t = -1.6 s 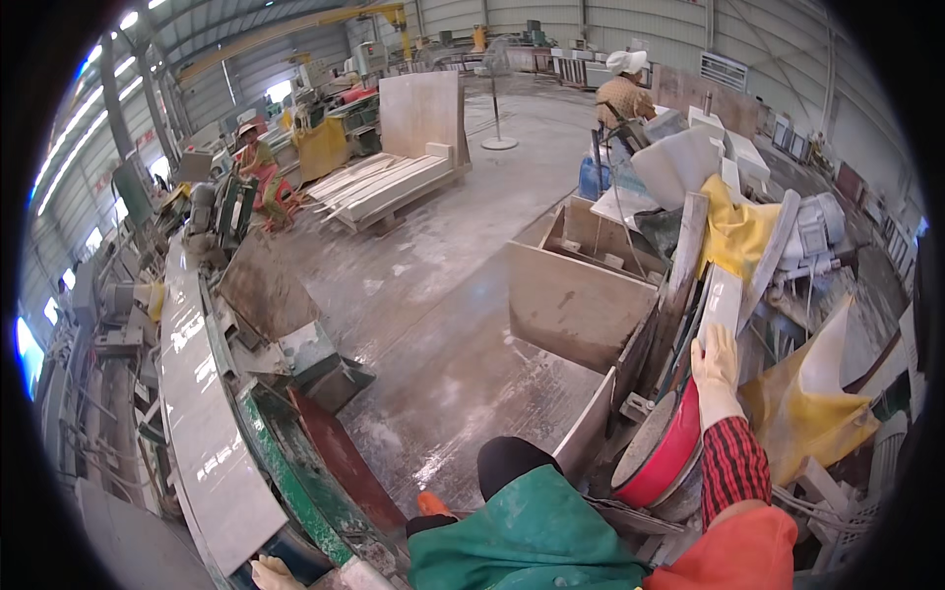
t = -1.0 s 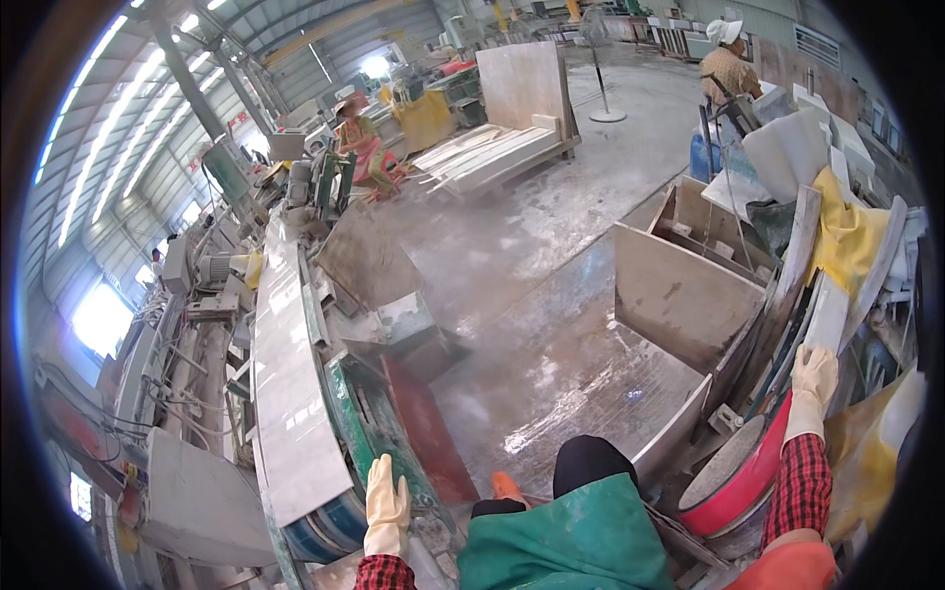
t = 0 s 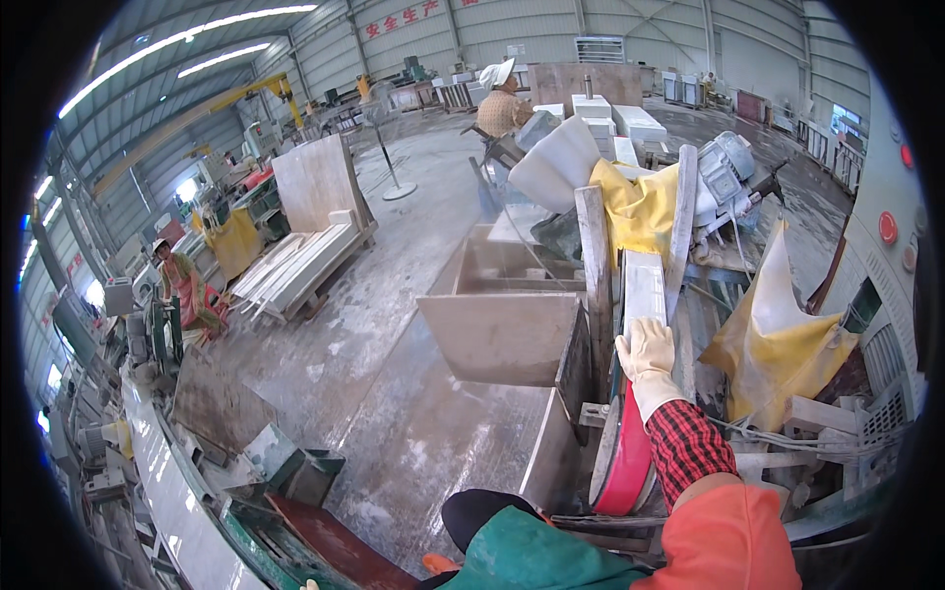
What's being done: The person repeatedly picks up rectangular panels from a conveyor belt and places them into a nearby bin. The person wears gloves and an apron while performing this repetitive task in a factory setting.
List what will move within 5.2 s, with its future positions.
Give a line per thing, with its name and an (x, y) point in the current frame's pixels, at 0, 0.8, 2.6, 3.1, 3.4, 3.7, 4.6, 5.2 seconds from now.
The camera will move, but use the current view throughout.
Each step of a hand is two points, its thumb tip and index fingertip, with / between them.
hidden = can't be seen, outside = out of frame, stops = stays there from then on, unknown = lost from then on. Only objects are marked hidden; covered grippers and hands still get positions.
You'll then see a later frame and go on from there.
white rectangular stone tile: (645, 313) (644, 322) (639, 342) (627, 305) (577, 286) (308, 468) outside outside
left hand: outside/(312, 583) outside/(315, 585) outside/(321, 584) outside/(321, 587) (323, 580)/(319, 573) (297, 560)/(304, 543) outside outside
right hand: (623, 339)/(636, 326) (624, 346)/(636, 339) (626, 376)/(643, 350) (620, 317)/(633, 317) (576, 317)/(578, 301) (381, 484)/(345, 449) (428, 451)/(402, 427) (569, 392)/(560, 365)

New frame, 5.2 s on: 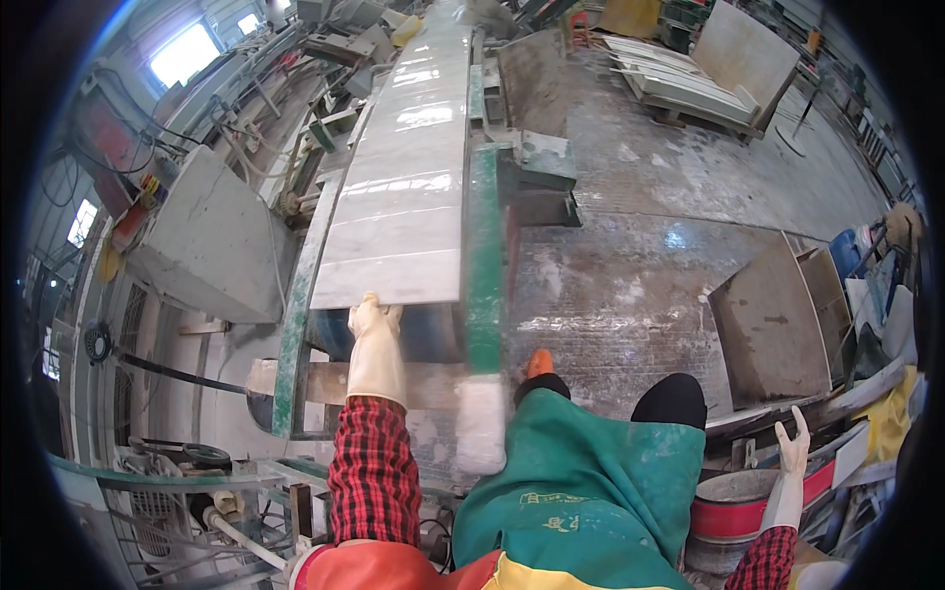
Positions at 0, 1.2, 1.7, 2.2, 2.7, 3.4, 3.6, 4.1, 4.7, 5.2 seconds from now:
white rectangular stone tile: (385, 279) (383, 278) (397, 230) stops
white rectangular stone tile: (852, 451) (852, 451) (854, 473) (856, 464) (857, 463) (854, 467) (853, 468) (850, 471) (844, 473) (843, 477)
left hand: (370, 292)/(362, 290) (354, 293)/(361, 295) (483, 270)/(483, 244) (501, 294)/(493, 264) (494, 296)/(494, 270) (486, 290)/(486, 263) (499, 293)/(494, 273) stops
right hand: (779, 426)/(794, 406) (800, 446)/(819, 430) (831, 470)/(827, 480) (826, 451)/(831, 456) (824, 453)/(829, 457) (819, 455)/(825, 460) (818, 457)/(824, 462) (816, 458)/(820, 464) (811, 460)/(815, 465) (810, 464)/(813, 468)

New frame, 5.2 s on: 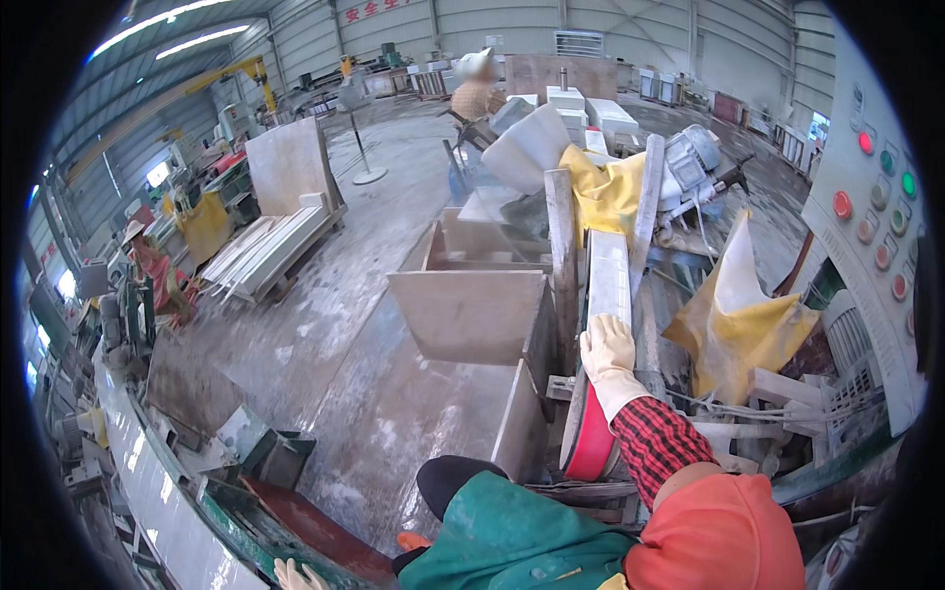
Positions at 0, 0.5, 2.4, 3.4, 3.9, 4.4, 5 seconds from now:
white rectangular stone tile: (610, 302) (604, 310) hidden (588, 313) (256, 502) outside outside
left hand: (305, 567)/(290, 560) (305, 565)/(298, 562) (307, 567)/(299, 563) (303, 562)/(299, 558) (288, 514)/(291, 498) outside outside

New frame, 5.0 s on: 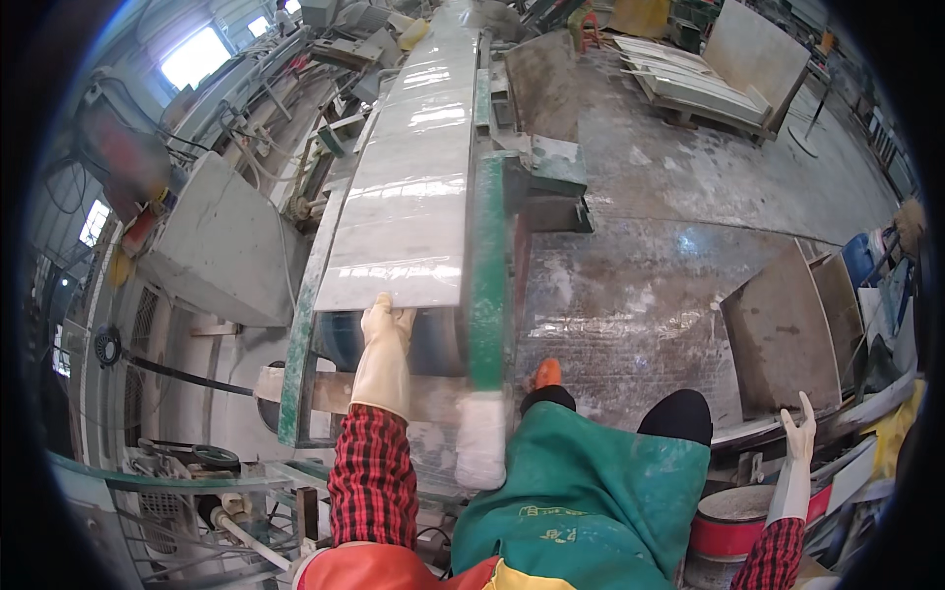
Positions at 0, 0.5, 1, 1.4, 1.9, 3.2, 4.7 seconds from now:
white rectangular stone tile: (390, 286) (397, 280) (396, 280) (396, 276) (392, 281) (399, 253) (399, 253)
left hand: (382, 293)/(385, 290) (379, 289)/(399, 303) (377, 287)/(390, 312) (367, 288)/(384, 291) (351, 282)/(374, 284) (509, 304)/(522, 284) (523, 315)/(523, 297)
right hand: (785, 414)/(801, 389) (772, 424)/(788, 399) (779, 433)/(794, 410) (807, 469)/(824, 457) (808, 484)/(823, 477) (814, 498)/(827, 485) (837, 483)/(840, 486)

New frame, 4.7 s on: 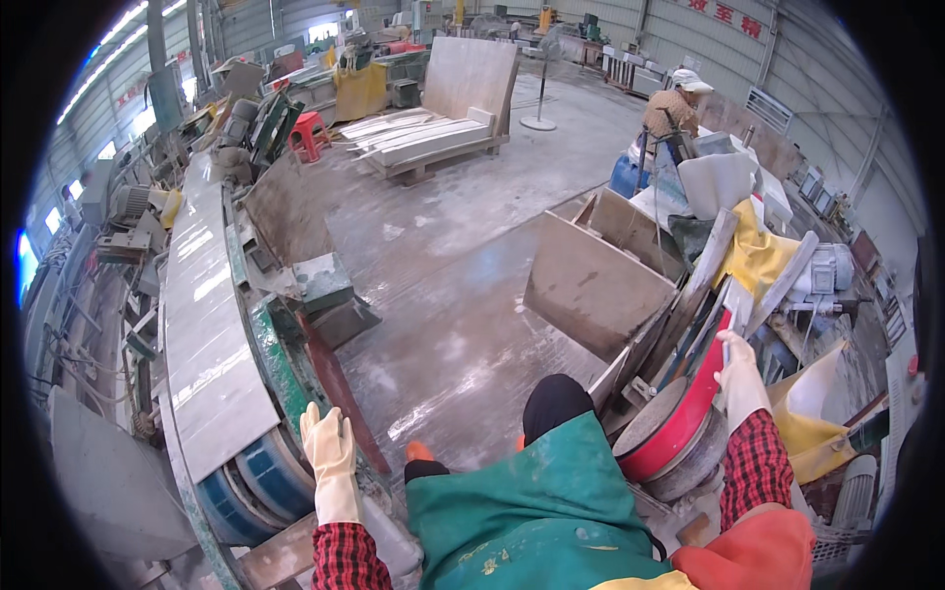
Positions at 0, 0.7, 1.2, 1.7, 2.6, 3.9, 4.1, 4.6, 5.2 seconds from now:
white rectangular stone tile: (735, 320) (445, 291) (234, 429) (250, 469) (245, 457) (236, 441) stops
left hand: (349, 420)/(340, 407) (414, 339)/(421, 332) (233, 445)/(234, 436) (252, 477)/(247, 479) (242, 469)/(257, 483) (348, 424)/(338, 403) stops
right hand: (726, 338)/(735, 335) (496, 337)/(476, 287) (418, 337)/(387, 297) (679, 330)/(681, 307) (712, 366)/(720, 352) unknown

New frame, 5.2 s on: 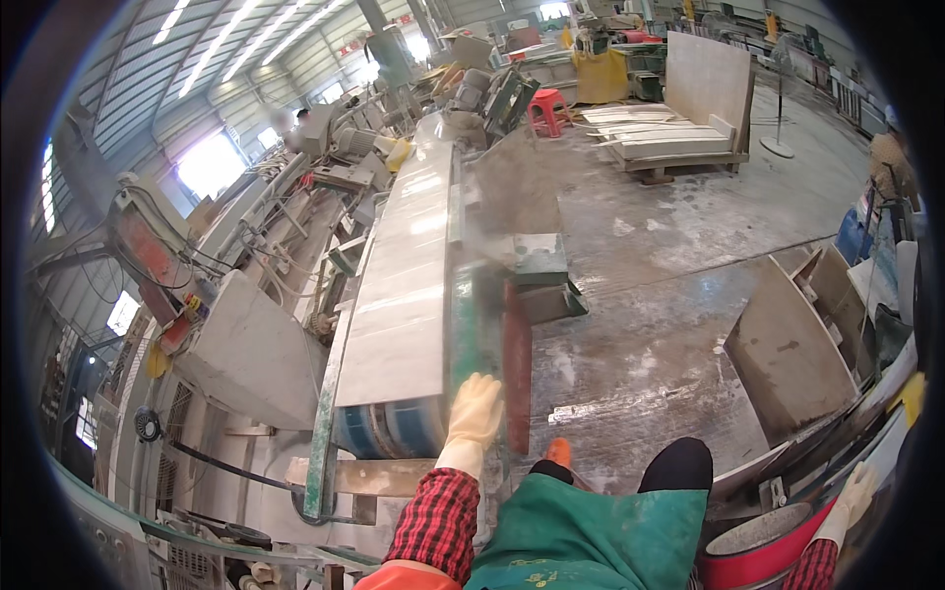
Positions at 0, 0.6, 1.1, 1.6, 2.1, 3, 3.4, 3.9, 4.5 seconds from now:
white rectangular stone tile: (881, 454) (877, 462) (877, 465) (873, 466) (869, 472) (868, 478) (873, 482) (837, 365) (416, 378)
left hand: (499, 402)/(499, 387) (501, 400)/(501, 390) (502, 399)/(503, 391) (501, 400)/(503, 392) (502, 399)/(503, 391) (505, 401)/(504, 391) (512, 397)/(512, 391) (520, 383)/(520, 364) (416, 392)/(420, 382)
right hand: (862, 467)/(875, 468) (859, 472)/(872, 473) (856, 476)/(869, 475) (852, 477)/(865, 476) (848, 482)/(862, 479) (835, 490)/(859, 484) (843, 486)/(857, 486) (824, 406)/(843, 377) (488, 405)/(451, 378)

